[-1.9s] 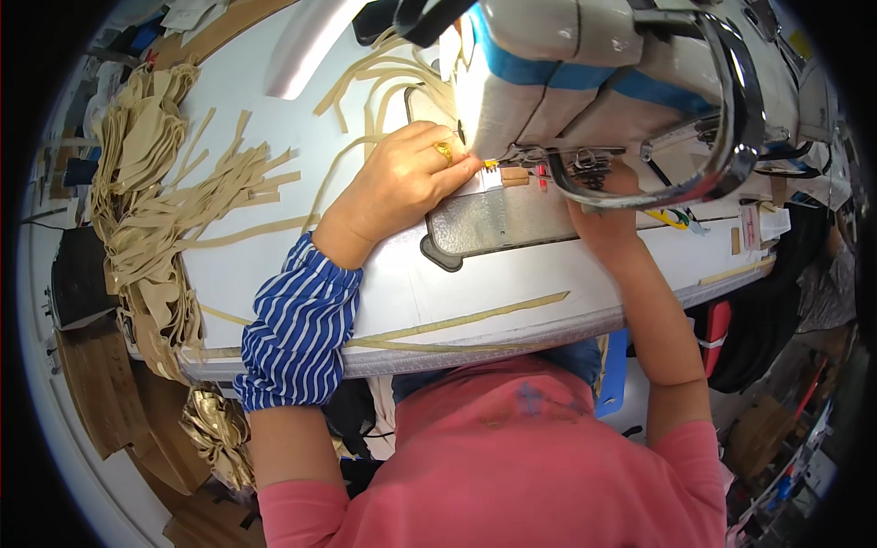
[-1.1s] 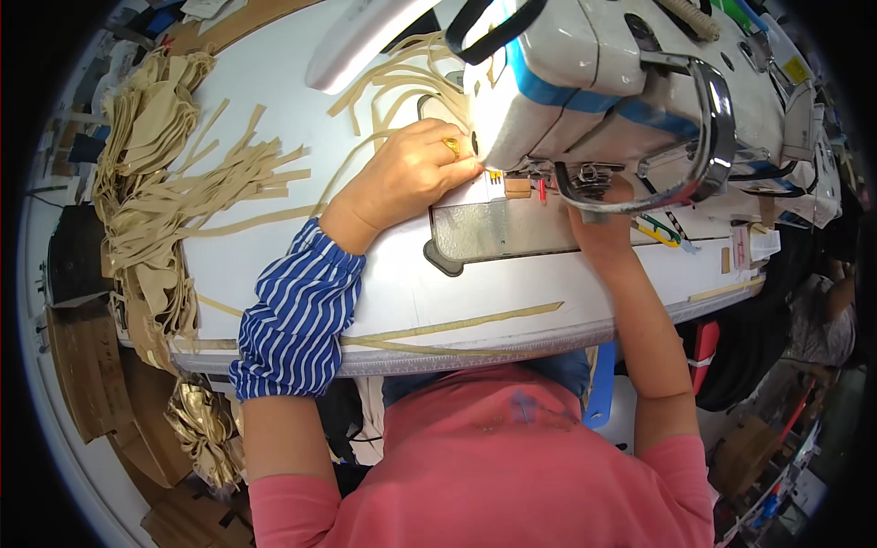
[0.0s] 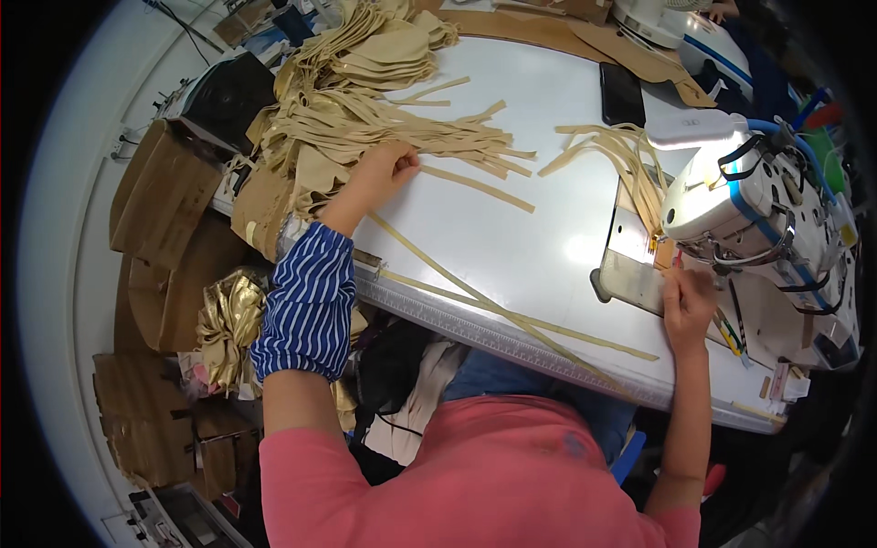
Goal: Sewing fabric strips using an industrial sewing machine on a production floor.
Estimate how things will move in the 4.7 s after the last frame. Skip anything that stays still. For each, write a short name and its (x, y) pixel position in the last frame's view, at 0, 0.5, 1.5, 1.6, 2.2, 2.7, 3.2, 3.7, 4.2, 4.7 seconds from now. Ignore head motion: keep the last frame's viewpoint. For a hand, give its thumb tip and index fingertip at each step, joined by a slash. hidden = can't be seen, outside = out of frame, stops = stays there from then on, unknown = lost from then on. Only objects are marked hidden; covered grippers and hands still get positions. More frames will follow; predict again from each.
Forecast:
beige fabric strip: (445, 175) (541, 257) (550, 264) (548, 265) (564, 258) (588, 274) (583, 279) (593, 276) (579, 276) (615, 255)
left hand: (417, 170)/(416, 161) (551, 265)/(550, 256) (568, 273)/(567, 264) (567, 273)/(565, 264) (563, 268)/(580, 248) (588, 283)/(598, 269) (587, 285)/(587, 276) (614, 276)/(608, 272) (636, 271)/(623, 267) (613, 243)/(615, 236)
right hand: (671, 279)/(670, 277) (564, 279)/(566, 262) (588, 277)/(584, 268) (587, 277)/(582, 269) (601, 275)/(605, 272) (607, 280)/(612, 280) (605, 281)/(608, 282) (624, 283)/(625, 288) (647, 296)/(649, 284) (640, 295)/(644, 280)

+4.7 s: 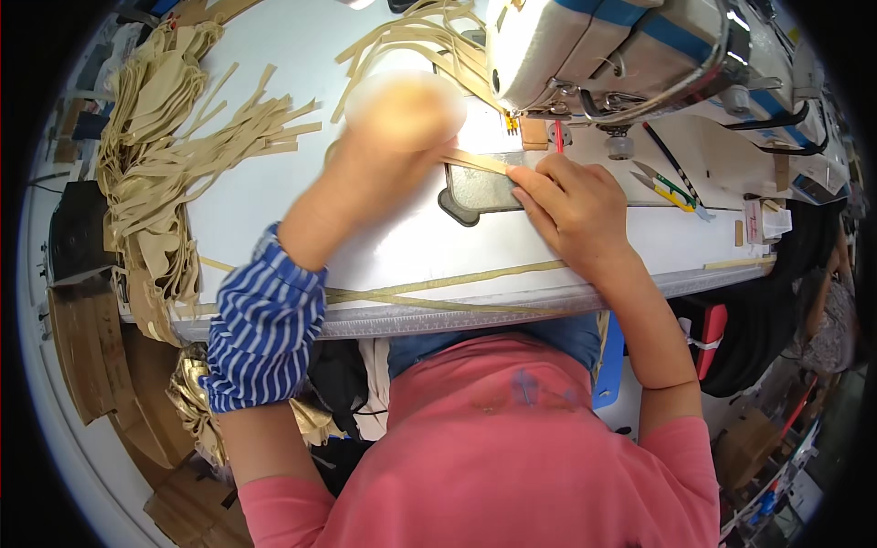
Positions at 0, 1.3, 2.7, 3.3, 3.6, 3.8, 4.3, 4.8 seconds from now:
beige fabric strip: (463, 160) (374, 104) (379, 97) (371, 100) (366, 96) (373, 91) (357, 94) (392, 86)
left hand: (450, 149)/(448, 140) (484, 142)/(495, 126) (482, 140)/(492, 125) (487, 130)/(493, 122) (482, 124)/(492, 113) (484, 123)/(492, 114) (479, 120)/(485, 114) (363, 69)/(375, 35)
right hand: (521, 191)/(516, 173) (532, 173)/(521, 143) (580, 147)/(575, 145) (560, 141)/(567, 142) (559, 148)/(563, 147) (580, 141)/(581, 142) (569, 140)/(569, 136) (582, 128)/(576, 131)

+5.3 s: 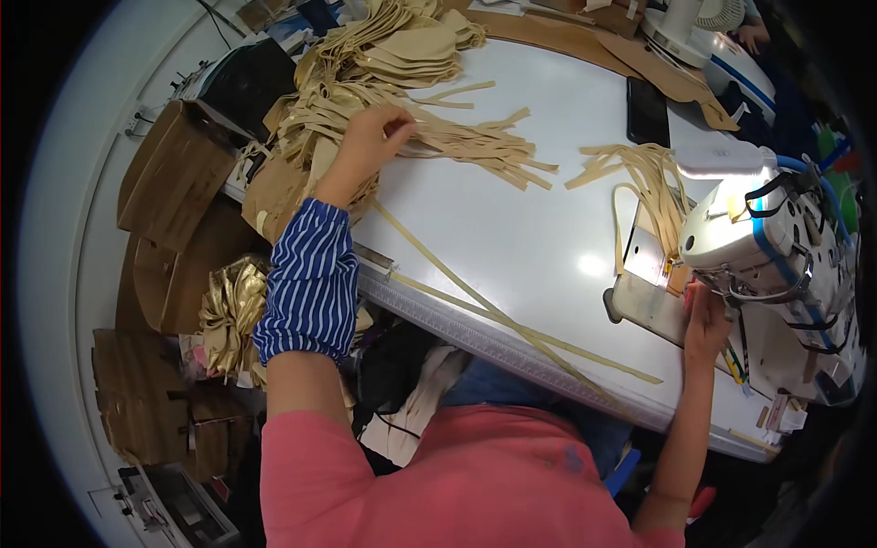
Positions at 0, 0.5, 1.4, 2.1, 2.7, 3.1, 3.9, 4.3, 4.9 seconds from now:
beige fabric strip: (411, 134) (470, 199) (557, 313) (592, 315) (595, 321) (599, 323) (603, 325) (608, 323) (612, 323)
left hand: (415, 133)/(411, 124) (484, 215)/(484, 210) (543, 302)/(554, 295) (575, 314)/(586, 302) (583, 320)/(584, 311) (587, 321)/(588, 312) (593, 324)/(596, 318) (599, 323)/(600, 317) (608, 328)/(608, 315)
right hand: (700, 287)/(688, 290) (649, 308)/(648, 300) (619, 352)/(619, 346) (650, 352)/(656, 348) (637, 350)/(645, 336) (608, 333)/(608, 328) (610, 330)/(607, 320) (617, 329)/(615, 325) (623, 324)/(626, 318)

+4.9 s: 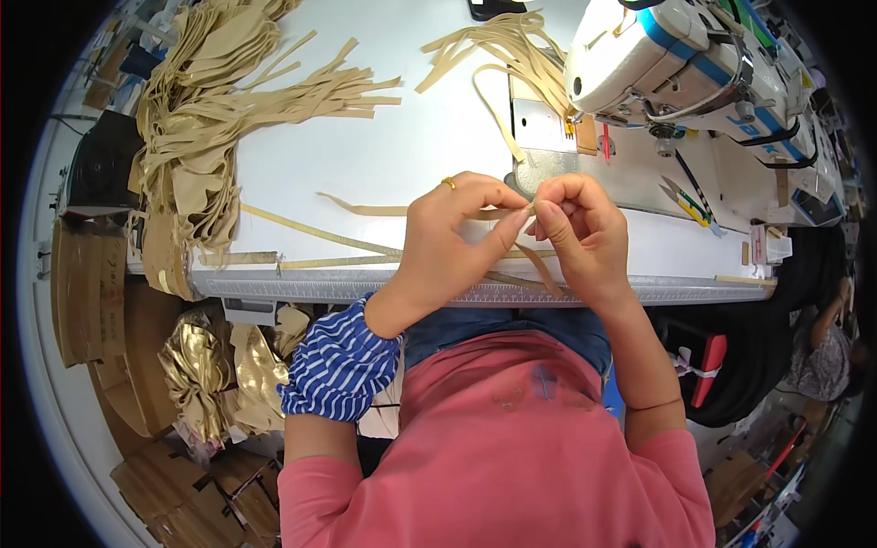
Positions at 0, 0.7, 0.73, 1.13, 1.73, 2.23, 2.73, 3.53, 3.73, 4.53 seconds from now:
beige fabric strip: (526, 211) (481, 182) (482, 180) (500, 169) (474, 106) (487, 75) (487, 72) stops
left hand: (523, 219)/(517, 204) (552, 164)/(543, 159) (552, 161)/(542, 156) (540, 149)/(528, 144) (539, 174)/(556, 159) (551, 142)/(557, 134) (538, 146)/(549, 135) (545, 140)/(552, 131) (547, 142)/(555, 132) (542, 136)/(552, 128)
right hand: (539, 207)/(541, 200) (587, 201)/(587, 187) (588, 200)/(587, 183) (579, 192)/(570, 170) (575, 198)/(568, 170) (579, 178)/(573, 152) (580, 172)/(571, 146) (620, 162)/(621, 161) stops

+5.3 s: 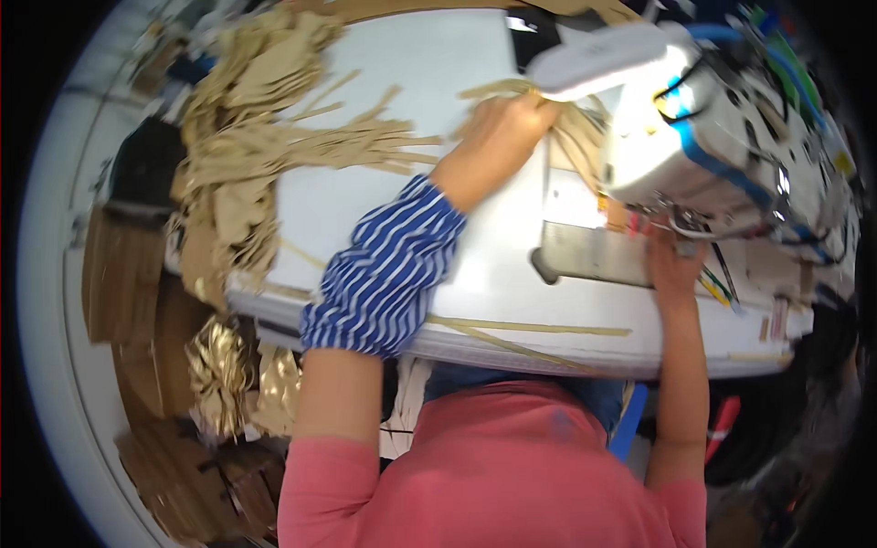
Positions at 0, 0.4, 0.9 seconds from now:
beige fabric strip: (551, 130) (502, 115) (502, 115)
beige fabric strip: hidden (339, 141) (400, 173)
left hand: (531, 130)/(545, 117) (340, 136)/(336, 131) (398, 191)/(395, 184)
right hand: (651, 218)/(650, 215) (650, 210)/(645, 212) (588, 253)/(584, 242)

